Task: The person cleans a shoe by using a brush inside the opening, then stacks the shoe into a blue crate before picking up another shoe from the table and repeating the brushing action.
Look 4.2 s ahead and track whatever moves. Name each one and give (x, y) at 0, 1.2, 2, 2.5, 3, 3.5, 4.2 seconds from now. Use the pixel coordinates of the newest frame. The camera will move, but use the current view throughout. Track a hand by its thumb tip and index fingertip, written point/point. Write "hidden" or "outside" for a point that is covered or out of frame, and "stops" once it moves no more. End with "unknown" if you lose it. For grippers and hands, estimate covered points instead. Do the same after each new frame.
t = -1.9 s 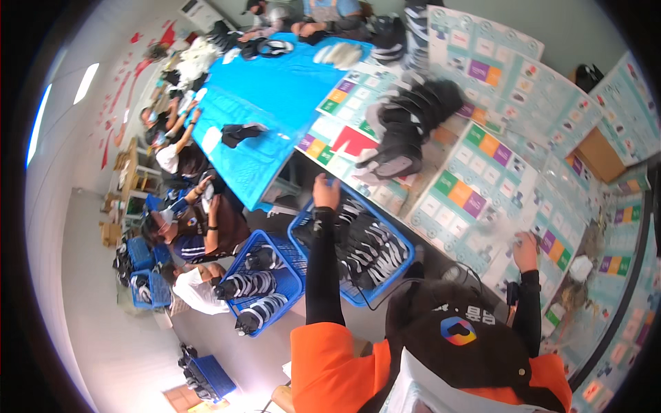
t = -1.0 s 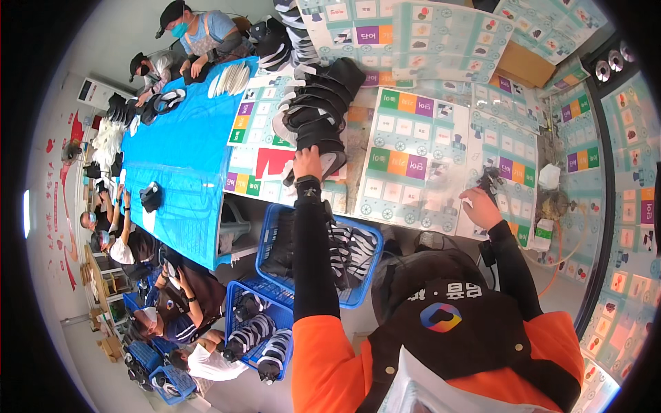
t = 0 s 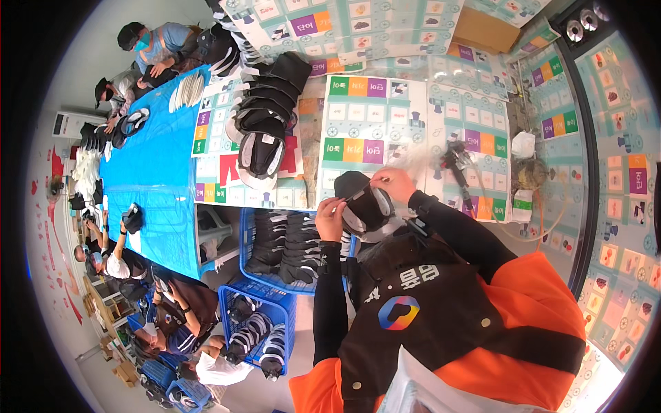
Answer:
black shoe upper with gray lining: (364, 202) (395, 161) (416, 163) stops
black and red spray gun tool with hose: (454, 159) (450, 152) (426, 181) (423, 176) (420, 179) (420, 187) (425, 174)
left hand: (343, 203)/(340, 199) (362, 159)/(354, 157) (389, 159)/(382, 147) (391, 159)/(383, 153) (387, 164)/(379, 154) (386, 163)/(378, 156) (392, 159)/(382, 147)
right hand: (372, 183)/(373, 181) (442, 169)/(450, 150) (428, 188)/(424, 182) (424, 182)/(421, 181) (424, 185)/(419, 181) (426, 196)/(421, 192) (432, 181)/(427, 178)

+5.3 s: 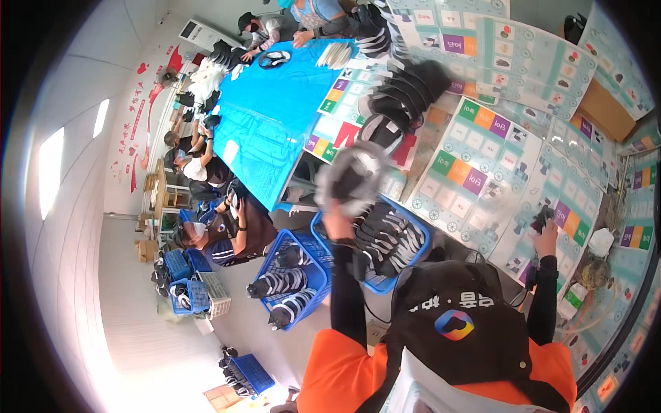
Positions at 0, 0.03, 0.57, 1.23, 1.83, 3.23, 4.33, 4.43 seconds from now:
black shoe upper with gray lining: (352, 178) (332, 175) (230, 149) stops
black shoe upper with gray lining: (383, 131) (383, 131) (370, 127) (401, 148) (455, 221) (486, 185) (505, 192) (505, 192)
black and red spray gun tool with hose: (543, 219) (541, 219) (537, 214) (537, 214) (537, 214) (537, 214) (504, 217) (499, 217)
left hand: (339, 200)/(342, 199) (319, 197)/(325, 197) (371, 154)/(355, 131) (395, 150)/(393, 133) (441, 214)/(442, 209) (455, 182)/(449, 167) (489, 181)/(478, 178) (488, 182)/(477, 179)
right hand: (538, 230)/(544, 219) (541, 231)/(549, 218) (518, 228)/(519, 219) (485, 201)/(488, 184) (469, 212)/(468, 209) (499, 202)/(504, 189) (499, 224)/(497, 223) (496, 225)/(494, 222)

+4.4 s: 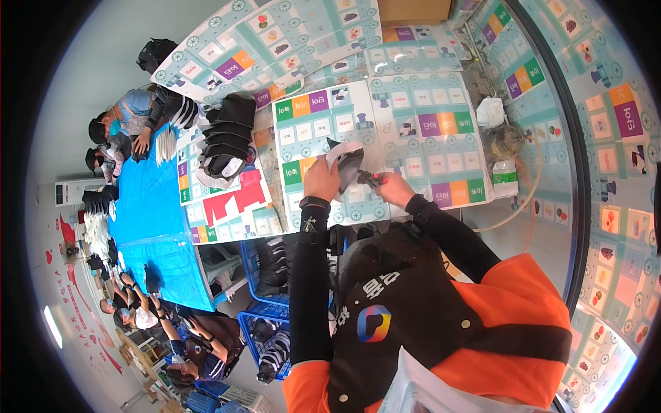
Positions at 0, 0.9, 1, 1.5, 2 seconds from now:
left hand: (336, 162)/(327, 165) (327, 169)/(321, 165) (325, 170)/(320, 167) (329, 164)/(323, 162) (337, 158)/(328, 158)

